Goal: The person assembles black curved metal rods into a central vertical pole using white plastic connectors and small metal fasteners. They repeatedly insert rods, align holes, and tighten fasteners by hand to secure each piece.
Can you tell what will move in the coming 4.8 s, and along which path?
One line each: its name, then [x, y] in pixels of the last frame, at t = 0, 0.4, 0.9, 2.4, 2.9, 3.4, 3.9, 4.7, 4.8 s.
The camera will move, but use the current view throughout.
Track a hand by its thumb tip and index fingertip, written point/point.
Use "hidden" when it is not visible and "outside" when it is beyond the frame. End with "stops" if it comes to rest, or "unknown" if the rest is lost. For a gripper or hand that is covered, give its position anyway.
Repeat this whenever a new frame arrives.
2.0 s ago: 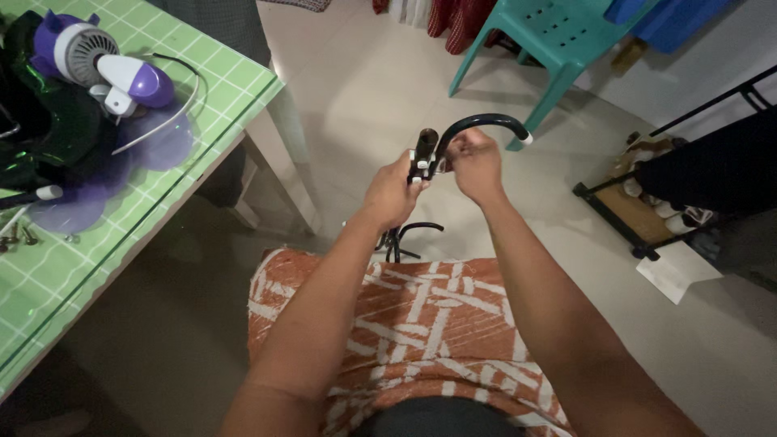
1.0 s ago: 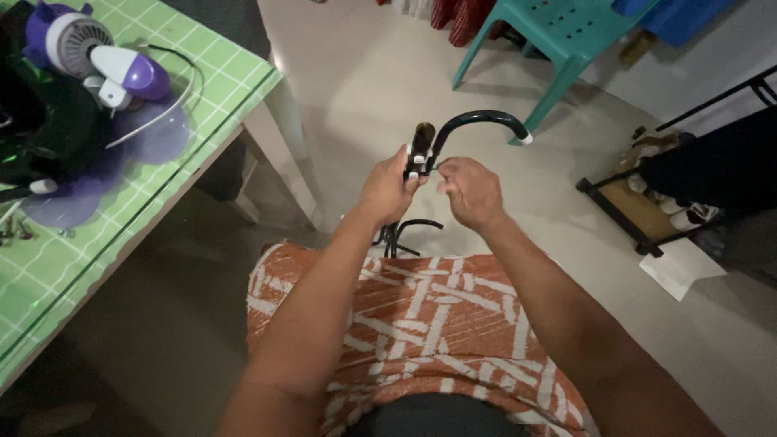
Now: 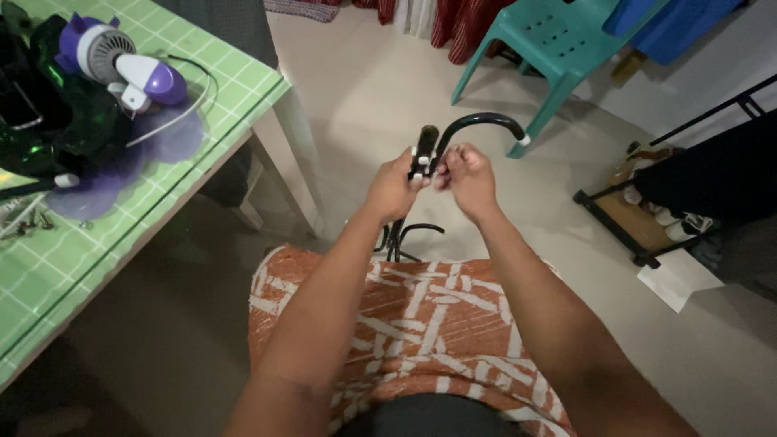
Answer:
black coat rack pole with hooks: [420, 161] [406, 153] [414, 125] [417, 157] [417, 157] [417, 157] [417, 157] [432, 150] [432, 149]
black curved hook with white caps: [24, 188] [24, 188] [24, 188] [77, 172] outside [292, 149] [443, 125] [469, 106] [466, 109]
silver hex key: [438, 175] hidden hidden hidden hidden [332, 208] hidden hidden hidden
left hand: [426, 180]/[421, 160] [418, 167]/[403, 149] [398, 180]/[389, 152] outside/[11, 184] outside [250, 226]/[261, 196] [452, 191]/[465, 171] [445, 155]/[440, 118] [448, 153]/[444, 118]
right hand: [450, 154]/[445, 164] [462, 161]/[457, 161] [375, 155]/[367, 152] [69, 200]/[53, 179] [98, 169]/[85, 144] [331, 183]/[324, 205] [454, 221]/[456, 223] [448, 156]/[444, 152] [444, 154]/[443, 158]

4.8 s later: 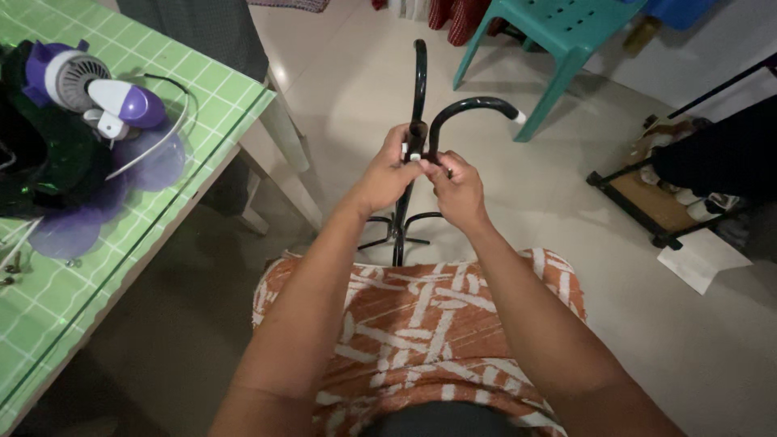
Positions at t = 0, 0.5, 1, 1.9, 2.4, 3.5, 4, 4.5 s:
black curved hook with white caps: [452, 109] [447, 111] [453, 114] [453, 122] stops
left hand: [428, 164]/[421, 127] [429, 162]/[420, 137] [434, 165]/[430, 132] [437, 165]/[433, 134] [438, 174]/[435, 140] [435, 177]/[431, 151] stops
right hand: [424, 164]/[424, 168] [425, 174]/[419, 168] [458, 167]/[451, 163] [442, 159]/[441, 155] [444, 156]/[439, 162] [442, 157]/[449, 174] [439, 163]/[443, 165] [459, 202]/[448, 195]

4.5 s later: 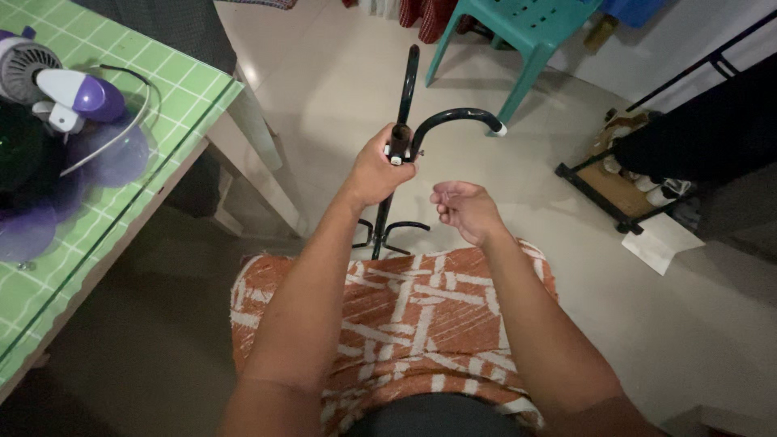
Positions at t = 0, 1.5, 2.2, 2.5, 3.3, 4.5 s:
silver hex key: hidden [447, 175] [435, 175] [426, 166] [432, 160] [432, 146]
right hand: [445, 195]/[434, 189] [444, 181]/[439, 170] [436, 158]/[437, 154] [429, 155]/[432, 155] [424, 180]/[430, 171] [443, 125]/[445, 126]

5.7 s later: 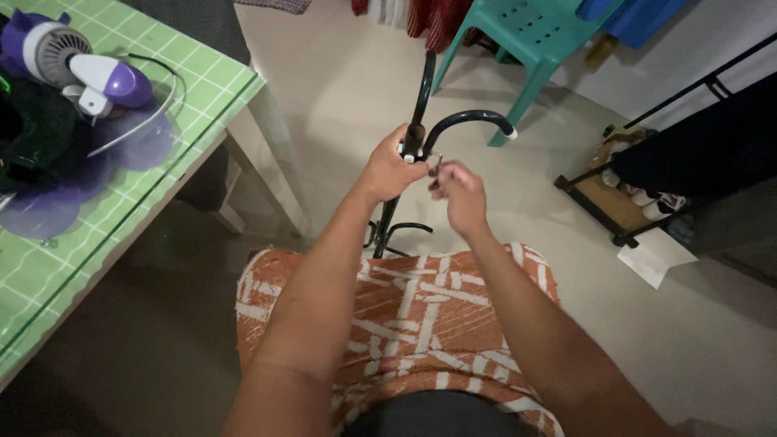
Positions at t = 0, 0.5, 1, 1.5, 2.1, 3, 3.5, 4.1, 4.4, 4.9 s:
silver hex key: [439, 165] [444, 148] [439, 172] [442, 166] hidden hidden hidden hidden [329, 222] [405, 196]
small metal screw: hidden hidden hidden hidden hidden hidden hidden hidden [291, 224] [440, 166]
left hand: [426, 165]/[422, 144] [425, 169]/[422, 149] [425, 166]/[422, 146] [425, 168]/[422, 147] [427, 169]/[424, 148] [315, 191]/[296, 149] outside outside [189, 259]/[179, 253] [420, 176]/[408, 125]
right hand: [442, 174]/[435, 172] [450, 131]/[453, 124] [427, 200]/[428, 197] [428, 172]/[440, 159] [443, 149]/[443, 147] [346, 186]/[344, 174] outside [16, 268]/[21, 248] [297, 228]/[300, 219] [446, 172]/[448, 166]

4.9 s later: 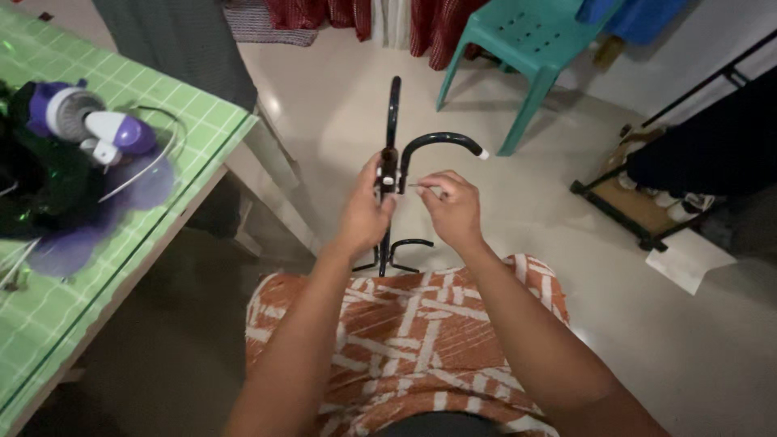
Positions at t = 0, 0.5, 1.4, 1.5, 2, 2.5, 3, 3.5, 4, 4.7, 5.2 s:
silver hex key: [378, 216] [436, 194] [428, 210] [427, 212] [428, 198] [428, 184] [420, 191] [421, 194] stops
left hand: [394, 195]/[377, 149] [396, 199]/[385, 158] [392, 198]/[379, 165] stops
right hand: [420, 190]/[421, 184] [410, 188]/[414, 190] [421, 188]/[412, 196] [424, 202]/[415, 200] [432, 201]/[430, 206] [427, 190]/[426, 188] [419, 189]/[420, 186] [411, 197]/[413, 193] [413, 193]/[415, 191] [414, 194]/[415, 192] [423, 202]/[412, 204]

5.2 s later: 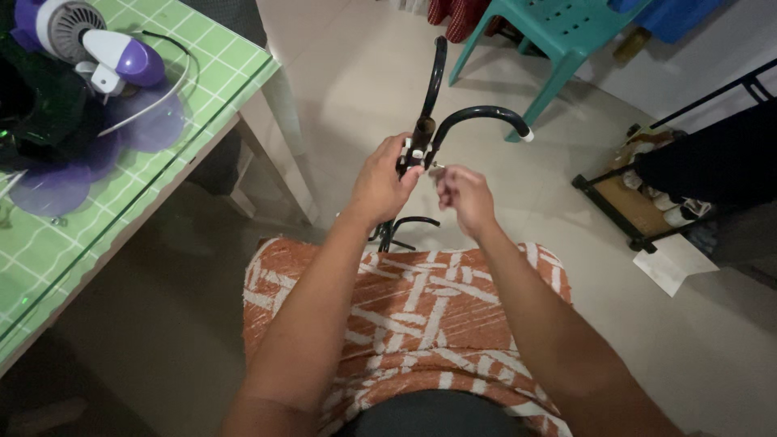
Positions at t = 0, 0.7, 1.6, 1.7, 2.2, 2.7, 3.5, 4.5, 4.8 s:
right hand: [449, 178]/[437, 179] [450, 197]/[435, 180] [460, 206]/[442, 178] [464, 187]/[446, 154] [455, 217]/[437, 187] [443, 198]/[436, 167] [439, 194]/[440, 176] [453, 153]/[450, 161] [463, 156]/[461, 164]

